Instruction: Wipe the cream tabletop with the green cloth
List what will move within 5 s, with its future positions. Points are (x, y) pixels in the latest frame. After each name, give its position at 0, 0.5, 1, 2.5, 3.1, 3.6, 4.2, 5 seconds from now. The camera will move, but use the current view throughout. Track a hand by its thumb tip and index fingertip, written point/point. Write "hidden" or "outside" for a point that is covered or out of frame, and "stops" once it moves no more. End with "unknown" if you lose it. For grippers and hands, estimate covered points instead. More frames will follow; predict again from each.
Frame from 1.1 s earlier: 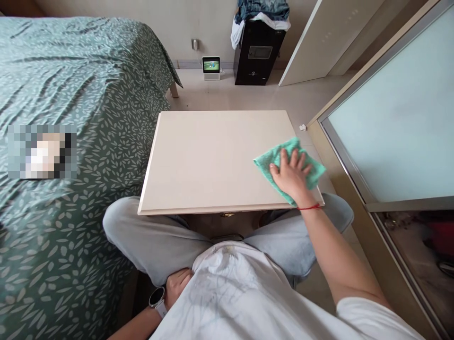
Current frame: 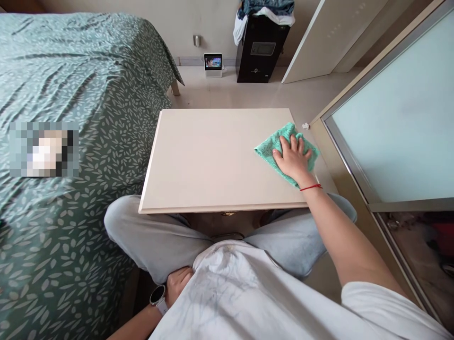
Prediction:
green cloth: (287, 153) (171, 158) (245, 132) (280, 124) (166, 158) (277, 138) (174, 167) (271, 151)
right hand: (273, 148)/(278, 138) (158, 168)/(155, 150) (233, 135)/(234, 123) (268, 117)/(277, 111) (153, 169)/(147, 150) (262, 134)/(265, 124) (163, 176)/(159, 156) (255, 146)/(265, 136)

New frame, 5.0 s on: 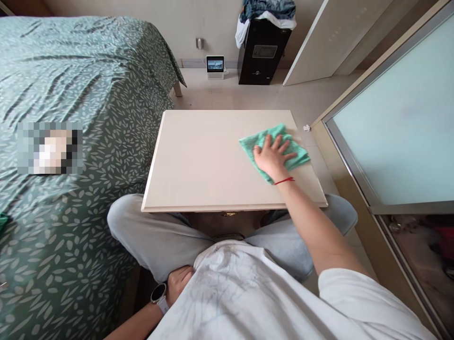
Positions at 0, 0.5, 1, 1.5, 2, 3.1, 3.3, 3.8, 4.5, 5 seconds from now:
green cloth: (273, 152) (181, 167) (295, 163) (170, 179) (266, 169) (218, 187) (284, 187) (242, 166) (241, 149) (270, 146)
right hand: (257, 146)/(267, 136) (168, 175)/(168, 156) (281, 154)/(290, 146) (153, 190)/(157, 167) (252, 168)/(254, 154) (203, 199)/(200, 175) (268, 188)/(268, 169) (221, 174)/(224, 154) (227, 151)/(227, 137) (250, 142)/(260, 131)

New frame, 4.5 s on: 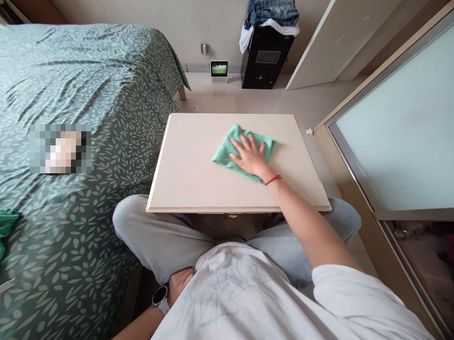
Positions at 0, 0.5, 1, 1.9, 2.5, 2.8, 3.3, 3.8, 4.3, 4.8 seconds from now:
green cloth: (244, 152) (273, 149) (176, 158) (211, 144) (237, 128) (285, 131) (176, 149) (224, 123) (287, 134) (283, 130)
right hand: (230, 154)/(230, 139) (253, 146)/(263, 134) (165, 167)/(162, 151) (198, 151)/(200, 134) (226, 130)/(228, 120) (273, 125)/(280, 119) (165, 156)/(160, 141) (212, 122)/(215, 113) (275, 129)/(285, 123) (270, 124)/(277, 118)

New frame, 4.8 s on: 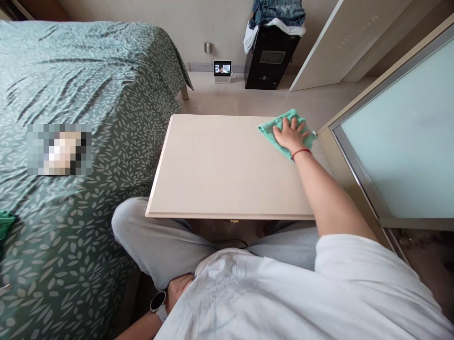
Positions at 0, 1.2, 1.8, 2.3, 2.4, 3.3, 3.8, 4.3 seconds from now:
green cloth: (287, 133) (299, 150) (173, 167) (268, 149) (290, 154) (177, 177) (300, 166) (201, 169)
right hand: (274, 127)/(282, 120) (288, 137)/(294, 131) (160, 177)/(153, 160) (255, 150)/(254, 137) (275, 150)/(276, 138) (169, 186)/(160, 170) (288, 159)/(293, 149) (186, 178)/(189, 158)

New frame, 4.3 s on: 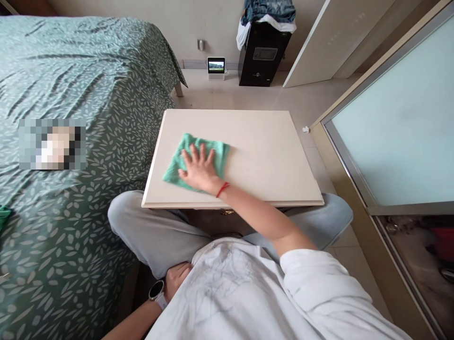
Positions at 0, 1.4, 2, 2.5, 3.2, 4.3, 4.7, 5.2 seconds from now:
green cloth: (195, 162) (163, 190) (258, 190) (283, 180) (223, 187) (207, 189) (294, 177) (166, 185)
right hand: (180, 171)/(183, 152) (146, 204)/(141, 183) (246, 206)/(237, 181) (259, 180)/(268, 164) (208, 201)/(203, 179) (193, 203)/(186, 182) (278, 175)/(288, 156) (152, 200)/(144, 179)

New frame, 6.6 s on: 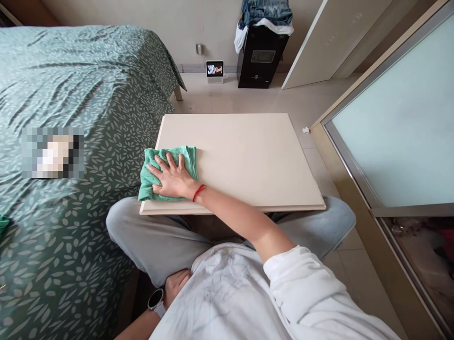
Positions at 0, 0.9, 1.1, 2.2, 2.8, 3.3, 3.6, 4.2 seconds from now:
green cloth: (169, 173) (205, 160) (163, 170) (209, 151) (234, 150) (276, 145) (203, 149) (241, 143)
right hand: (154, 187)/(149, 166) (190, 169)/(189, 149) (146, 184)/(142, 166) (195, 158)/(194, 139) (223, 155)/(217, 141) (258, 144)/(262, 131) (189, 157)/(186, 139) (227, 145)/(224, 131)

